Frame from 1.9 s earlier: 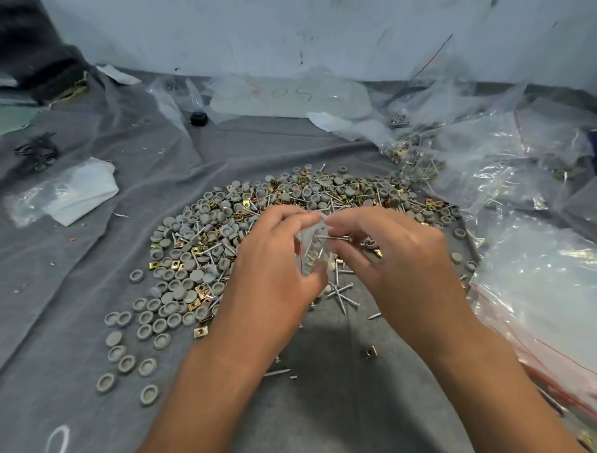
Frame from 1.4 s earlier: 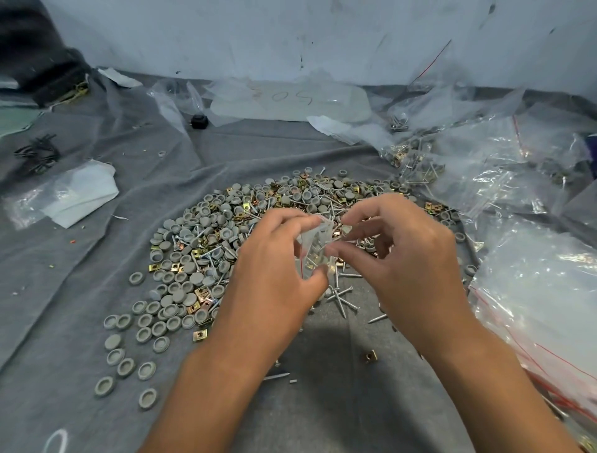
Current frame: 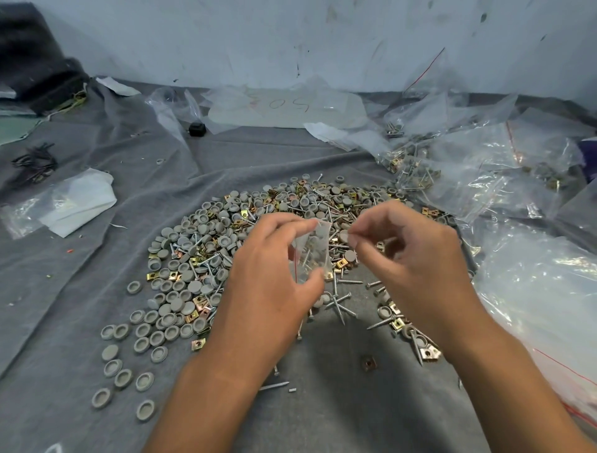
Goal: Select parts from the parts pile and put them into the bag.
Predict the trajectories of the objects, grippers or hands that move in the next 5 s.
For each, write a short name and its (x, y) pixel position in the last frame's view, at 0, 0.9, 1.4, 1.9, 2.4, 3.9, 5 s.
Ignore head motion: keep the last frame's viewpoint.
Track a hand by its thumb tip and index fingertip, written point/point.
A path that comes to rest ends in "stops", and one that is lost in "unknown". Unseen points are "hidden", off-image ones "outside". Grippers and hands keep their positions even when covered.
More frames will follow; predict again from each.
clear zip bag of parts: (312, 252) (311, 251) (310, 254) (309, 249) (315, 254) (295, 240) (306, 246)
few silver screws: hidden (364, 225) (322, 236) hidden hidden hidden hidden
left hand: (325, 271)/(320, 218) (322, 270)/(320, 218) (323, 271)/(321, 222) (318, 268)/(315, 216) (323, 272)/(320, 216) (297, 254)/(300, 209) (327, 247)/(327, 218)
right hand: (349, 241)/(350, 235) (353, 226)/(348, 224) (320, 241)/(321, 234) (332, 300)/(335, 286) (353, 234)/(336, 231) (336, 259)/(333, 259) (327, 243)/(323, 228)

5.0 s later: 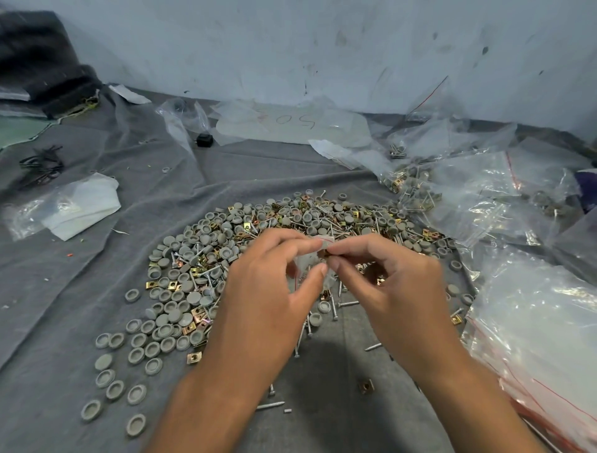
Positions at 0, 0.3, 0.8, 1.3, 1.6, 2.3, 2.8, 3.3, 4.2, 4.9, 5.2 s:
clear zip bag of parts: (310, 264) (313, 265) (316, 263) (293, 245) (294, 245) (306, 260) (294, 247) (295, 247) (301, 254) (308, 257) (309, 256)
left hand: (330, 267)/(332, 237) (322, 270)/(327, 241) (330, 279)/(324, 236) (301, 258)/(296, 214) (303, 258)/(298, 214) (325, 276)/(319, 230) (302, 266)/(298, 217) (304, 265)/(300, 217) (311, 274)/(306, 225) (323, 277)/(319, 228) (311, 277)/(317, 228)
right hand: (331, 262)/(328, 247) (328, 264)/(333, 241) (332, 259)/(344, 246) (319, 291)/(318, 271) (326, 297)/(331, 294) (317, 259)/(322, 243) (313, 287)/(315, 266) (320, 298)/(328, 289) (340, 250)/(338, 248) (332, 252)/(336, 236) (334, 253)/(345, 245)

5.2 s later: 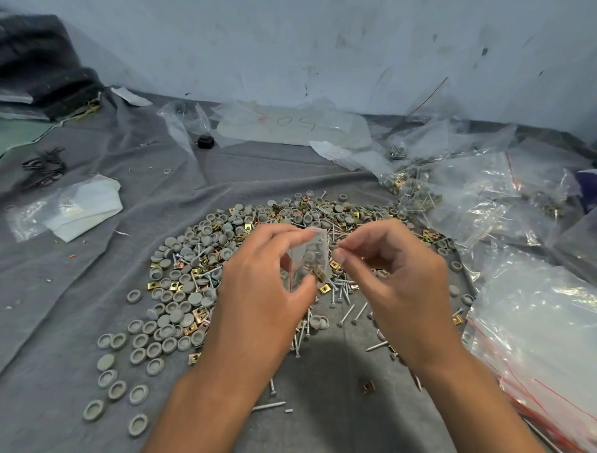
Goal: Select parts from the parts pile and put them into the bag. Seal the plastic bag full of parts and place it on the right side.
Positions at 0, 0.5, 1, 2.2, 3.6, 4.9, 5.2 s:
clear zip bag of parts: (310, 257) (312, 261) (374, 282) (368, 278) (351, 294) (361, 268) (394, 165)
left hand: (311, 277)/(317, 229) (302, 253)/(319, 227) (357, 281)/(330, 230) (322, 254)/(296, 225) (343, 269)/(321, 241) (320, 254)/(281, 236) (305, 235)/(273, 191)
right hand: (334, 254)/(346, 246) (321, 261)/(328, 252) (384, 225)/(378, 230) (401, 240)/(389, 248) (344, 269)/(342, 265) (343, 242)/(344, 245) (407, 126)/(407, 129)

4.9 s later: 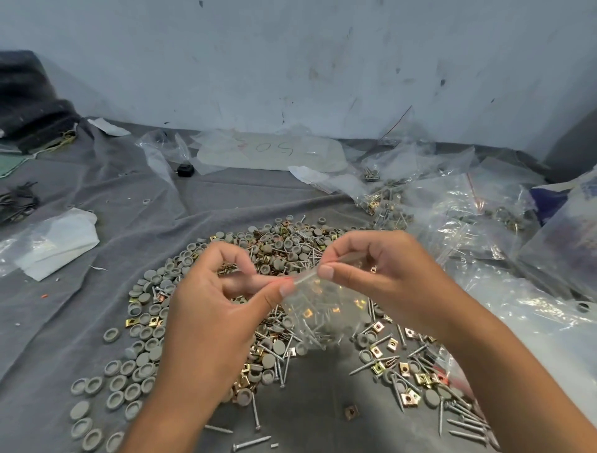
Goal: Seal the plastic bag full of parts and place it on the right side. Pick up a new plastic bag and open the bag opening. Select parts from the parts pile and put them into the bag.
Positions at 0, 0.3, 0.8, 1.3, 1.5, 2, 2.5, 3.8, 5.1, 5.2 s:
clear zip bag of parts: (326, 306) (356, 208) (427, 219) stops
clear zip bag with red strip: hidden hidden hidden (519, 355) (519, 355) (365, 315) (275, 271) (285, 257) (277, 277) (267, 263)
left hand: (296, 286)/(259, 270) (280, 269)/(249, 227) (275, 266)/(257, 232) (296, 278)/(281, 244) (297, 280)/(282, 244) (359, 319)/(344, 281) (249, 256)/(244, 260) (285, 270)/(269, 274) (243, 268)/(229, 269) (230, 258)/(224, 267)
right hand: (318, 271)/(319, 274) (373, 158)/(373, 160) (465, 269)/(479, 257) (504, 370)/(522, 327) (556, 408)/(528, 360) (413, 255)/(401, 223) (323, 327)/(311, 304) (287, 304)/(315, 320) (319, 289)/(308, 288) (314, 290)/(304, 273)

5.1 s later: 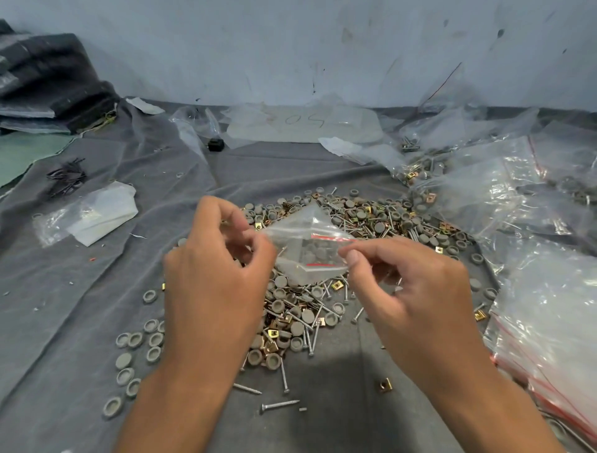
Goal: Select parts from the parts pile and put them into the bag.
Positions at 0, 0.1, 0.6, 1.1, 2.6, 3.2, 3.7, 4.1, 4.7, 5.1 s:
clear zip bag with red strip: (306, 245) (296, 228) (293, 241) (311, 276) (277, 236) (280, 239) (302, 268) (307, 270) (287, 246) (292, 253)
left hand: (270, 230)/(255, 229) (257, 219)/(250, 225) (280, 255)/(285, 221) (332, 298)/(323, 241) (293, 255)/(270, 204) (296, 259)/(275, 207) (322, 290)/(315, 237) (327, 291)/(319, 234) (300, 269)/(285, 217) (305, 275)/(291, 217)
right hand: (352, 254)/(339, 253) (346, 252)/(335, 234) (326, 315)/(326, 306) (322, 272)/(322, 255) (308, 301)/(305, 303) (294, 327)/(300, 329) (307, 274)/(309, 255) (316, 262)/(323, 252) (293, 335)/(297, 329) (317, 273)/(320, 274)

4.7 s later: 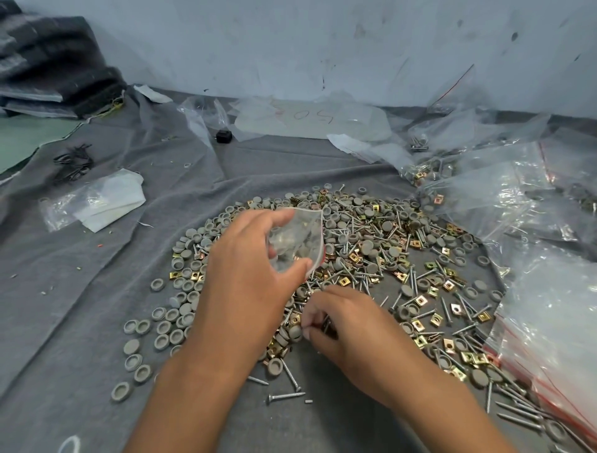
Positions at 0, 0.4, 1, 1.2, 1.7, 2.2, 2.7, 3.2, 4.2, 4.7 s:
clear zip bag with red strip: (297, 240) (301, 247) (306, 248) (304, 246) (306, 248) (323, 263) (329, 261) (326, 259) (320, 253) (325, 257)
pinch of silver screws: hidden hidden (322, 324) (328, 326) (344, 288) (330, 268) (378, 223) hidden hidden hidden
left hand: (311, 264)/(299, 211) (317, 270)/(304, 212) (321, 271)/(309, 216) (318, 273)/(306, 216) (322, 272)/(310, 215) (337, 289)/(336, 235) (342, 291)/(337, 231) (340, 285)/(334, 228) (331, 271)/(323, 217) (334, 278)/(329, 225)
right hand: (301, 328)/(306, 323) (329, 268)/(332, 269) (318, 332)/(305, 314) (313, 332)/(313, 317) (342, 287)/(349, 296) (334, 272)/(337, 262) (373, 227)/(361, 222) (346, 296)/(357, 266) (371, 305)/(366, 300) (378, 274)/(386, 257)

